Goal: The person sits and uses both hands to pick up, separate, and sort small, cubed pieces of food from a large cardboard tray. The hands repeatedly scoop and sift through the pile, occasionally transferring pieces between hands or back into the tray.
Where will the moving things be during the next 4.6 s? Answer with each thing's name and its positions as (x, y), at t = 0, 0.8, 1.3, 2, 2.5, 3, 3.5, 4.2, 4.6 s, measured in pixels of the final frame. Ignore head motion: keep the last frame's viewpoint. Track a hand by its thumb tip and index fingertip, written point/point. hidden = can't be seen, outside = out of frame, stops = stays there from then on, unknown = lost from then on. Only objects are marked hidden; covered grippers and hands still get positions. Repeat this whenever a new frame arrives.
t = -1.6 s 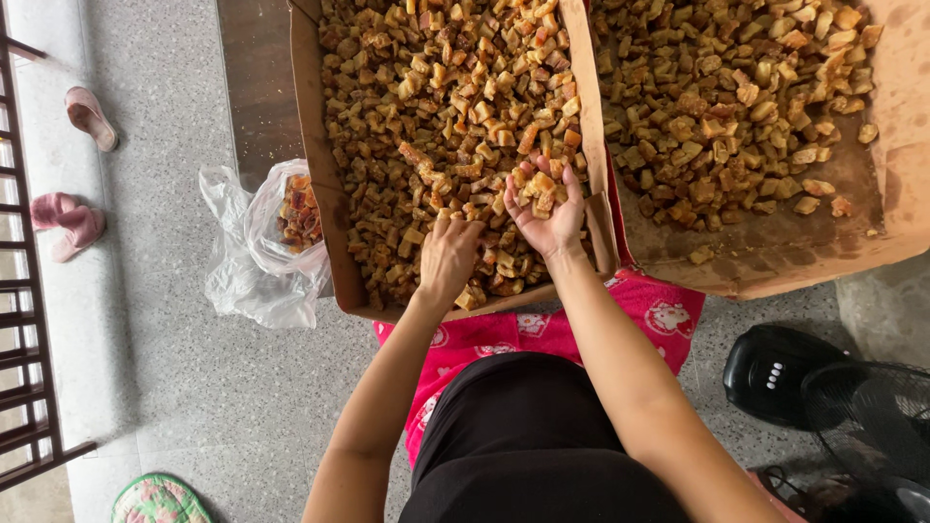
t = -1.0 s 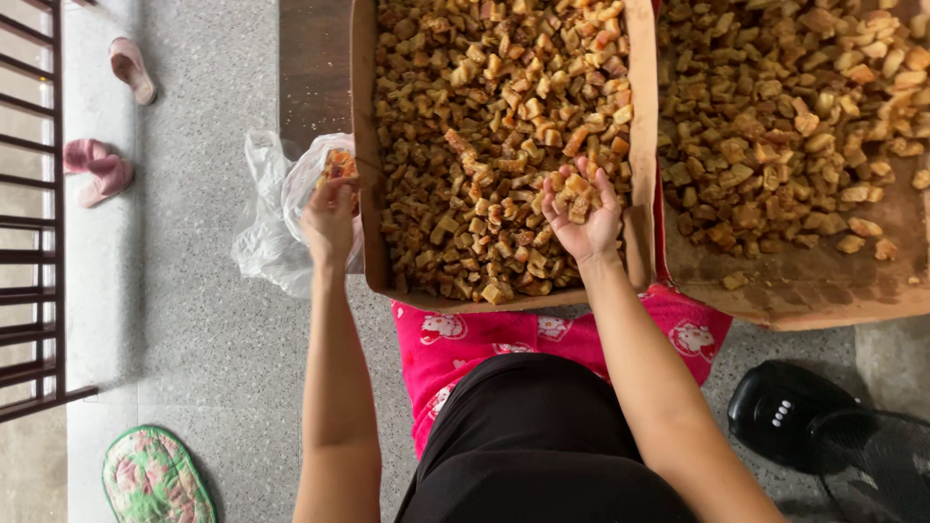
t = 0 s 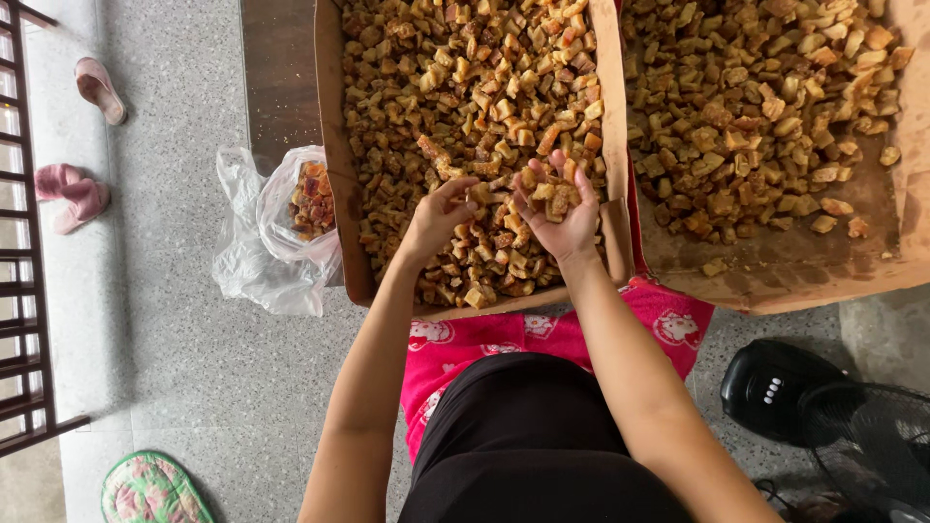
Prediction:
handful of fried food cubes: (551, 193) (547, 193) (536, 196) (533, 194) (528, 198) (540, 199) (558, 197) hidden hidden
left hand: (475, 205)/(478, 182) (503, 164)/(510, 157) (504, 169)/(518, 164) (516, 199)/(513, 172) (512, 192)/(509, 176) (518, 188)/(519, 166) (457, 183)/(464, 163) (462, 196)/(455, 166) (490, 197)/(485, 186)
right hand: (578, 167)/(558, 157) (580, 169)/(550, 157) (563, 173)/(529, 171) (531, 197)/(530, 172) (527, 191)/(518, 174) (560, 176)/(538, 169) (593, 157)/(563, 159) (669, 97)/(688, 75) (535, 169)/(517, 160)

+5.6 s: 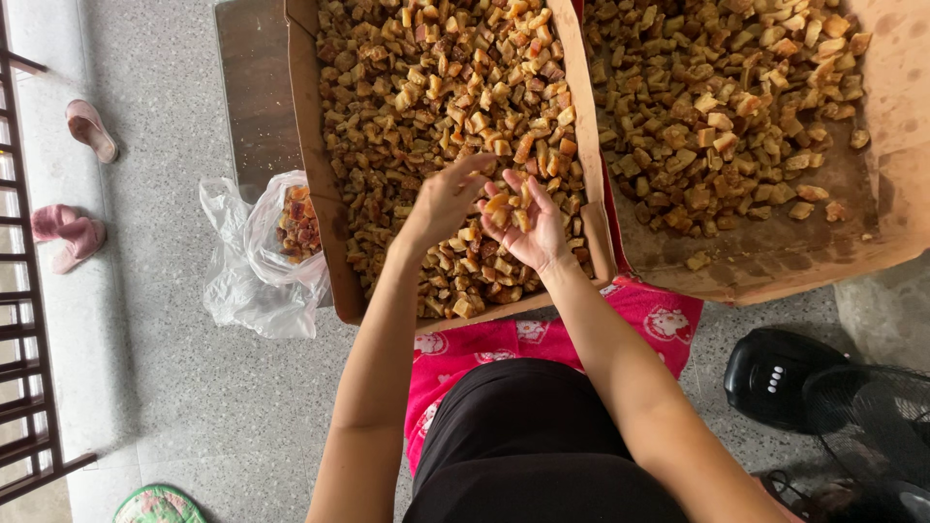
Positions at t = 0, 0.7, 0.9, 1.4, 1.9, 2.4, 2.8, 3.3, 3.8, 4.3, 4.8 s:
handful of fried food cubes: (510, 206) (522, 201) (528, 208) (527, 203) (538, 199) (528, 208) (527, 205) (534, 197) (539, 196) (530, 195) (537, 204)
left hand: (481, 176)/(491, 155) (474, 209)/(481, 196) (514, 192)/(528, 177) (472, 169)/(495, 146) (472, 244)/(472, 220) (508, 204)/(538, 180) (501, 212)/(551, 164) (471, 198)/(479, 170) (489, 244)/(472, 207) (484, 229)/(494, 222) (504, 202)/(527, 205)
right hand: (536, 181)/(511, 180) (555, 173)/(527, 162) (552, 176)/(515, 170) (558, 172)/(526, 164) (569, 174)/(542, 159) (557, 175)/(518, 168) (555, 177)/(518, 172) (560, 173)/(534, 161) (565, 174)/(539, 161) (559, 173)/(533, 159) (560, 174)/(530, 162)

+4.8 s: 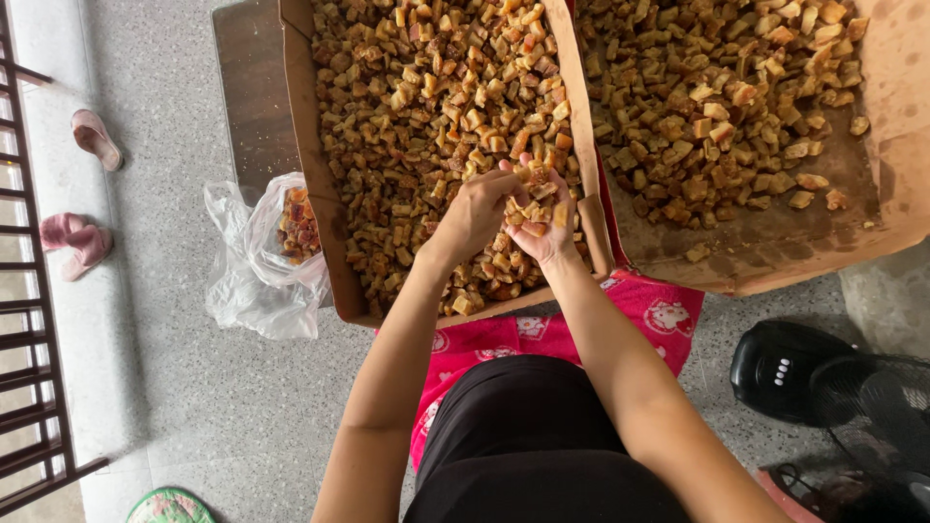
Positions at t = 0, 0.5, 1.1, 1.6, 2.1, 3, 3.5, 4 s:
handful of fried food cubes: (533, 200) (530, 197) (531, 194) (670, 96) hidden hidden hidden hidden
left hand: (499, 199)/(522, 201) (486, 190)/(504, 171) (460, 210)/(449, 179) (467, 236)/(438, 187) (449, 234)/(443, 209) (518, 262)/(501, 215) (499, 191)/(502, 186) (489, 171)/(489, 165)
right hand: (555, 170)/(525, 159) (553, 171)/(527, 159) (550, 167)/(530, 161) (716, 50)/(677, 53) (612, 90)/(603, 91) (579, 157)/(544, 155) (565, 162)/(522, 152) (569, 161)/(532, 155)

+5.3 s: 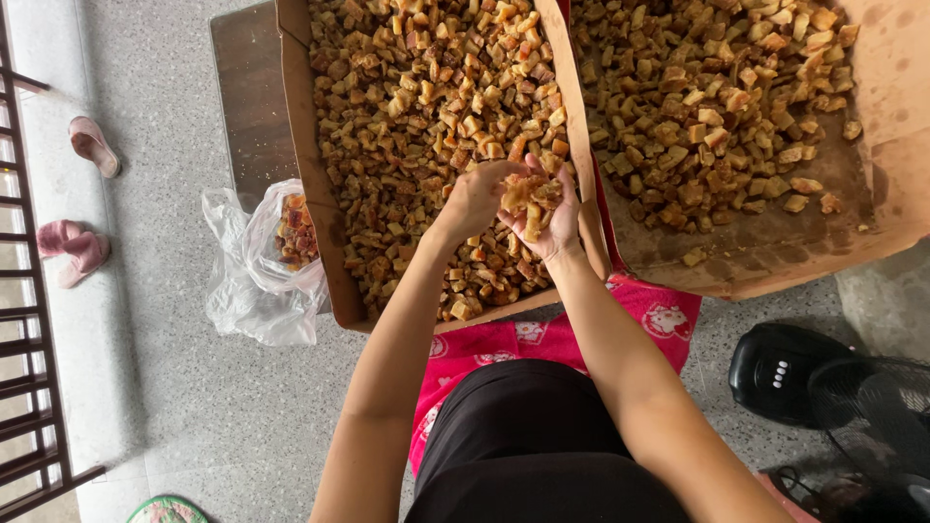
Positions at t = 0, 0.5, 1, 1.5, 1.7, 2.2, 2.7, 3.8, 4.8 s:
handful of fried food cubes: (530, 199) (527, 202) (535, 202) (714, 126) hidden hidden hidden hidden hidden
handful of fried food cubes: hidden hidden hidden hidden hidden (496, 205) (522, 208) (540, 200) (519, 205)
left hand: (498, 182)/(527, 169) (470, 198)/(476, 180) (482, 216)/(463, 178) (474, 237)/(473, 207) (455, 225)/(459, 214) (462, 209)/(457, 190) (467, 268)/(466, 245) (511, 281)/(495, 242) (502, 166)/(510, 154)
right hand: (564, 167)/(528, 158) (546, 176)/(528, 164) (553, 166)/(534, 166) (727, 69)/(735, 59) (665, 92)/(681, 75) (525, 169)/(497, 174) (535, 174)/(514, 174) (564, 167)/(537, 161) (543, 172)/(517, 169)

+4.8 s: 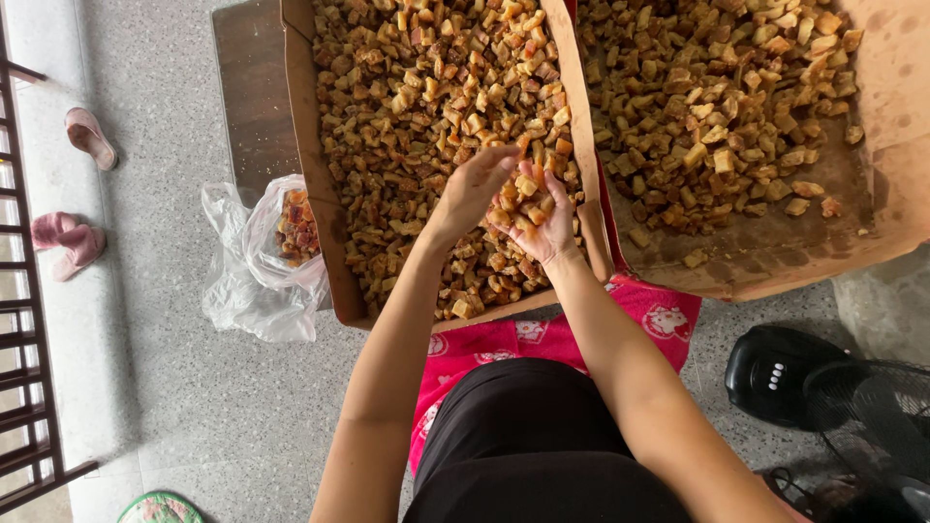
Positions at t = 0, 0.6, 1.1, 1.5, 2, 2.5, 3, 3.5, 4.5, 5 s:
handful of fried food cubes: (523, 202) (529, 198) (526, 201) (523, 213) (519, 207) (706, 115) hidden hidden hidden hidden
left hand: (508, 162)/(516, 151) (452, 195)/(458, 178) (483, 206)/(472, 201) (503, 185)/(502, 167) (465, 169)/(486, 164) (471, 189)/(480, 183) (493, 202)/(495, 196) (486, 213)/(484, 212) (450, 203)/(441, 192) (439, 273)/(404, 233)
right hand: (548, 170)/(522, 166) (558, 166)/(528, 161) (554, 168)/(531, 161) (540, 171)/(505, 168) (541, 169)/(517, 165) (747, 53)/(728, 49) (505, 226)/(493, 198) (500, 232)/(496, 218) (517, 202)/(507, 199) (546, 181)/(516, 182)

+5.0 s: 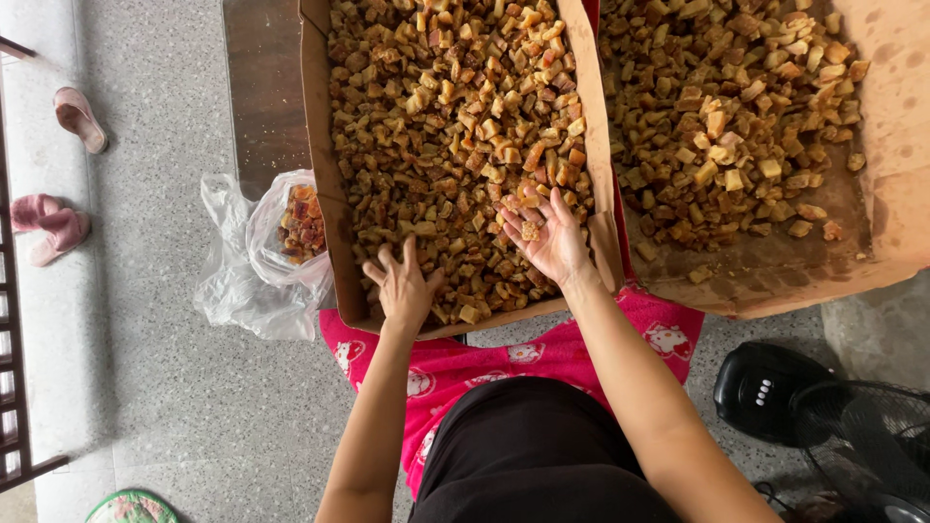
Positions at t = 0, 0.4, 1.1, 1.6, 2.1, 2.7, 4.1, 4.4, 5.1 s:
handful of fried food cubes: (527, 218) (523, 209) (531, 209) (523, 207) (529, 207) (604, 165) hidden hidden hidden
handful of fried food cubes: hidden hidden hidden hidden hidden hidden (528, 217) (531, 212) (546, 209)
left hand: (441, 277)/(408, 235) (450, 235)/(440, 221) (510, 191)/(527, 165) (476, 224)/(478, 202) (518, 233)/(522, 216) (489, 259)/(455, 202) (485, 165)/(488, 150) (493, 199)/(489, 168) (468, 236)/(469, 230)
right hand: (557, 190)/(525, 190) (553, 179)/(526, 179) (564, 181)/(527, 175) (548, 189)/(531, 171) (569, 184)/(530, 174) (643, 130)/(610, 135) (546, 185)/(520, 175) (552, 182)/(530, 171) (576, 186)/(531, 163)

